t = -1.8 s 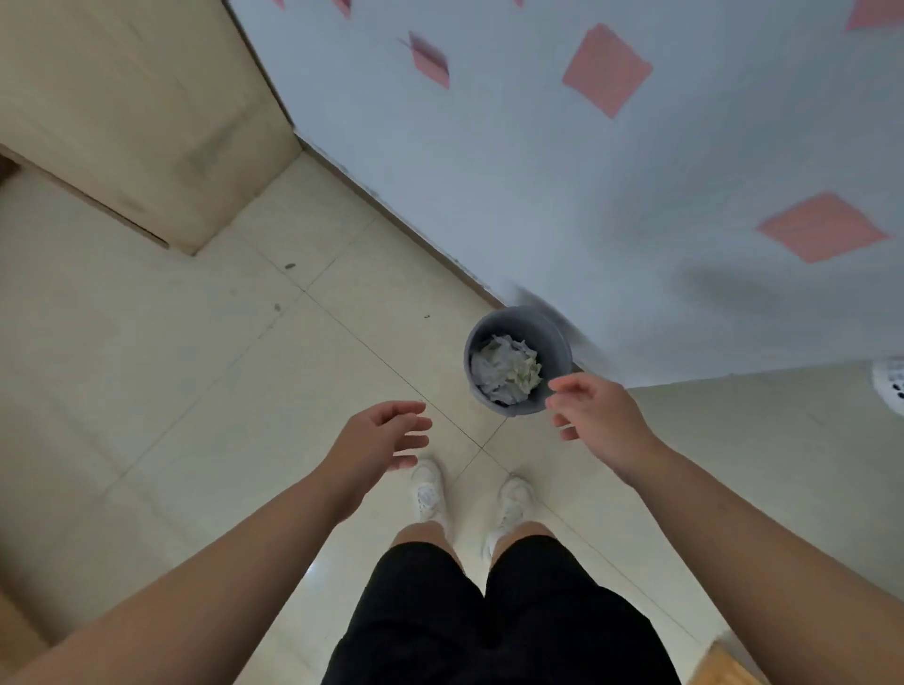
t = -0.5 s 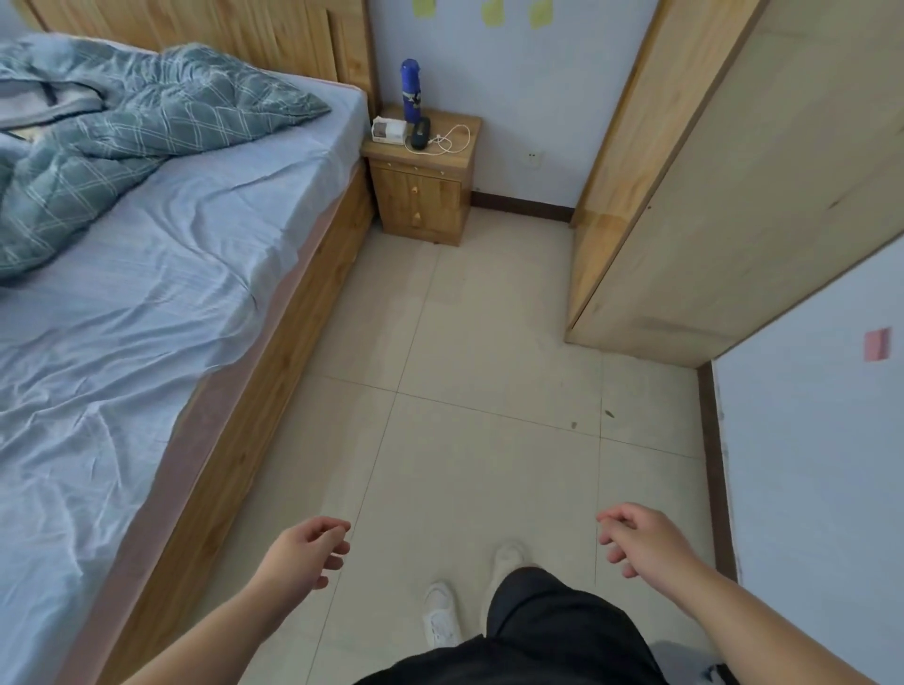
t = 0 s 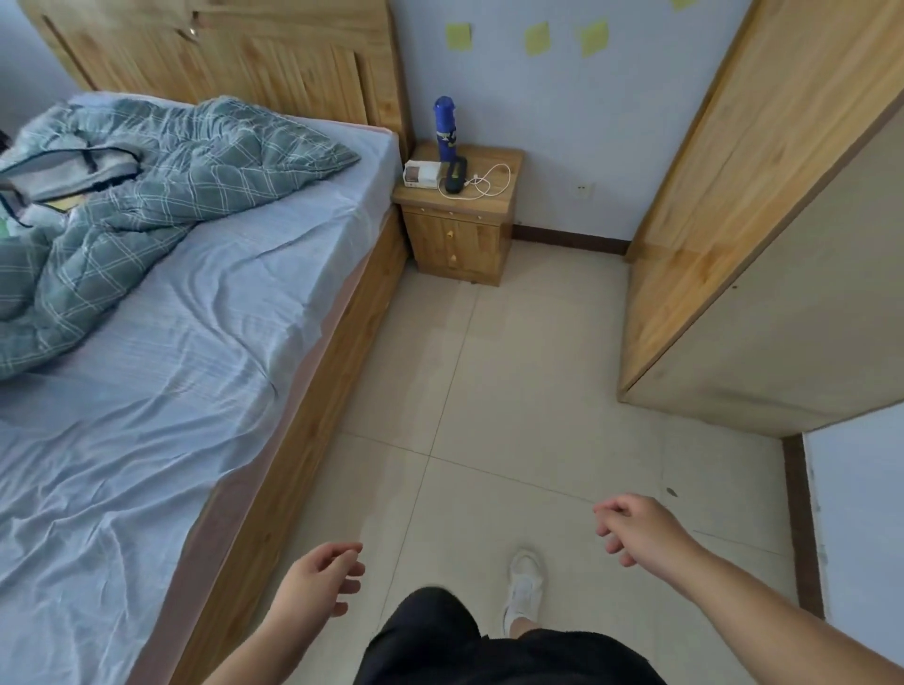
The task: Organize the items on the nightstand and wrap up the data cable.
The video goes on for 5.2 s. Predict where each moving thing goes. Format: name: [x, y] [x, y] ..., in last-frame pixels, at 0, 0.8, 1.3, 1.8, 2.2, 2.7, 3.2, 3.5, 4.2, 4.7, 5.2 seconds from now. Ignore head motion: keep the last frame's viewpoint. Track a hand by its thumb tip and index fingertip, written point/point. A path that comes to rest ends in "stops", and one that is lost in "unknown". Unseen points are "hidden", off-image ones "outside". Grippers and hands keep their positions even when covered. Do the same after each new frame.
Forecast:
white tissue pack: [421, 174] [421, 174] [421, 174] [421, 174] [421, 174] [425, 174] [420, 173] [422, 156] [433, 148] [453, 146] [430, 148]
black glasses case: [455, 175] [455, 175] [455, 175] [455, 175] [455, 175] [454, 173] [456, 179] [457, 169] [463, 140] [481, 148] [473, 159]
blue water bottle: [445, 129] [445, 129] [445, 129] [445, 129] [445, 129] [445, 129] [445, 129] [445, 129] [447, 118] [474, 120] [473, 120]
left hand: [348, 554]/[363, 556] [331, 245]/[340, 247] [372, 170]/[378, 171] [380, 145]/[385, 144] [399, 131]/[401, 134] [419, 178]/[424, 157] [421, 175]/[408, 168] [428, 150]/[409, 153] [440, 138]/[428, 148] [460, 139]/[445, 147] [436, 143]/[417, 146]
right hand: [604, 517]/[596, 523] [522, 278]/[519, 288] [516, 172]/[509, 175] [489, 99]/[484, 100] [466, 106]/[461, 107] [444, 163]/[461, 165] [443, 174]/[463, 170] [443, 164]/[458, 162] [457, 132]/[462, 136] [475, 145]/[479, 142] [464, 149]/[473, 158]

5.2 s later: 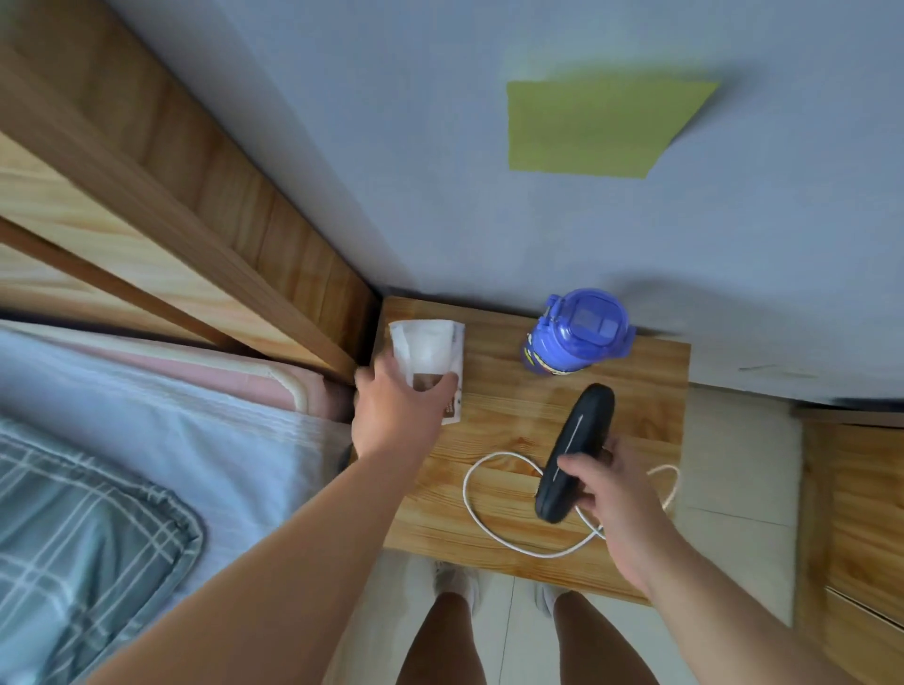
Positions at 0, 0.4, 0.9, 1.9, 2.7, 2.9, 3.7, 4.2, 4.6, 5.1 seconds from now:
white tissue pack: [428, 362] [409, 342] [414, 327] [418, 343] stops
black glasses case: [575, 452] [450, 399] [457, 342] [494, 377] stops
blue water bottle: [578, 333] [578, 333] [578, 333] [574, 325] [647, 347] stops
white data cable: [544, 511] [544, 511] [544, 511] [544, 511] [544, 511] [582, 514] hidden hidden hidden hidden
left hand: [450, 370]/[389, 350] [431, 360]/[364, 321] [423, 350]/[379, 313] [482, 411]/[482, 409] [563, 491]/[553, 460] [558, 490]/[566, 472] outside unknown
right hand: [559, 462]/[572, 436] [429, 410]/[462, 394] [443, 360]/[496, 326] [518, 357]/[539, 354] [605, 459]/[596, 439] [613, 509]/[602, 486] unknown

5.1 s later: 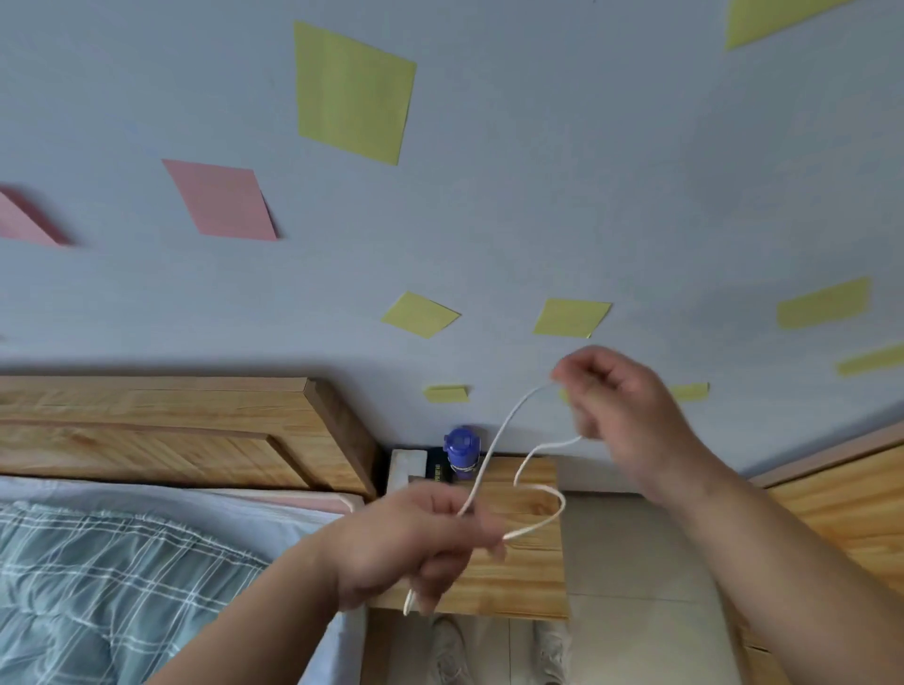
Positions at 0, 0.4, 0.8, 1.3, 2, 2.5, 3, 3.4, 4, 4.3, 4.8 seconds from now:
white data cable: [508, 459] [498, 466] [558, 502] [497, 483] [486, 464] [513, 454] [530, 499] [518, 524] [549, 521] [545, 508] [540, 479]
left hand: [501, 528]/[499, 553] [407, 340]/[402, 287] [521, 454]/[535, 524] [489, 413]/[487, 465] [524, 448]/[506, 525] [541, 409]/[557, 457] [560, 410]/[554, 489] [591, 459]/[582, 526] [603, 466]/[540, 512] [547, 435]/[549, 489] [524, 410]/[525, 456]
right hand: [557, 370]/[558, 383] [537, 482]/[538, 494] [536, 430]/[541, 446] [486, 489]/[505, 506] [520, 477]/[533, 492] [530, 512]/[540, 539] [542, 419]/[540, 464] [539, 452]/[558, 502] [560, 459]/[564, 500] [570, 454]/[546, 479] [540, 432]/[520, 447]

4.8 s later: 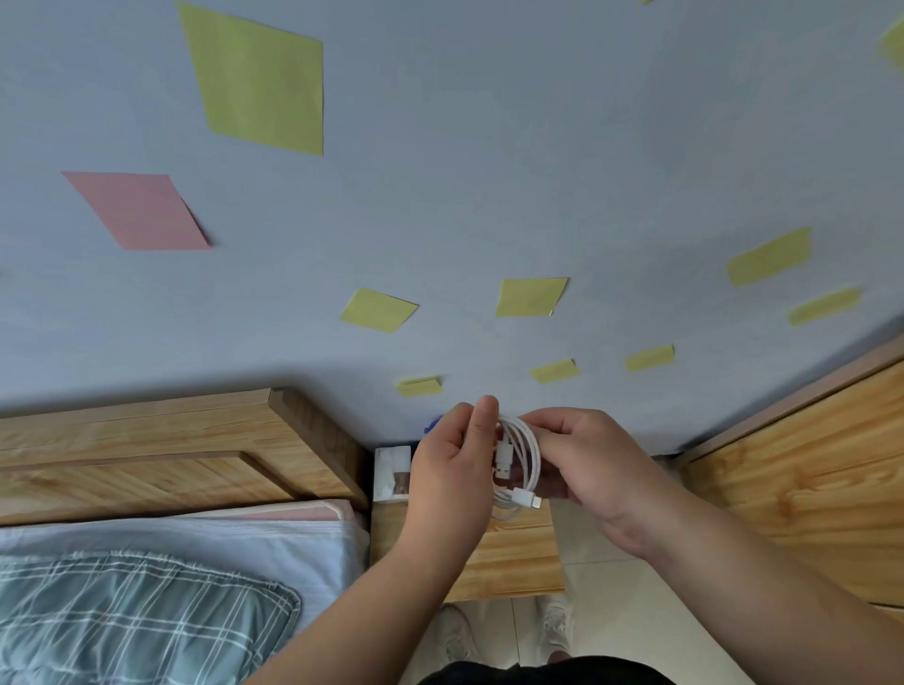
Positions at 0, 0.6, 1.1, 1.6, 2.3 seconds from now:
white data cable: [514, 462] [521, 457] [502, 440] [507, 459] [488, 484]
left hand: [487, 395]/[495, 441] [493, 409]/[506, 413] [471, 400]/[496, 406] [487, 454]/[507, 445] [472, 492]/[480, 489]
right hand: [505, 416]/[487, 433] [513, 431]/[499, 415] [525, 421]/[511, 411] [530, 477]/[526, 454] [494, 491]/[503, 479]

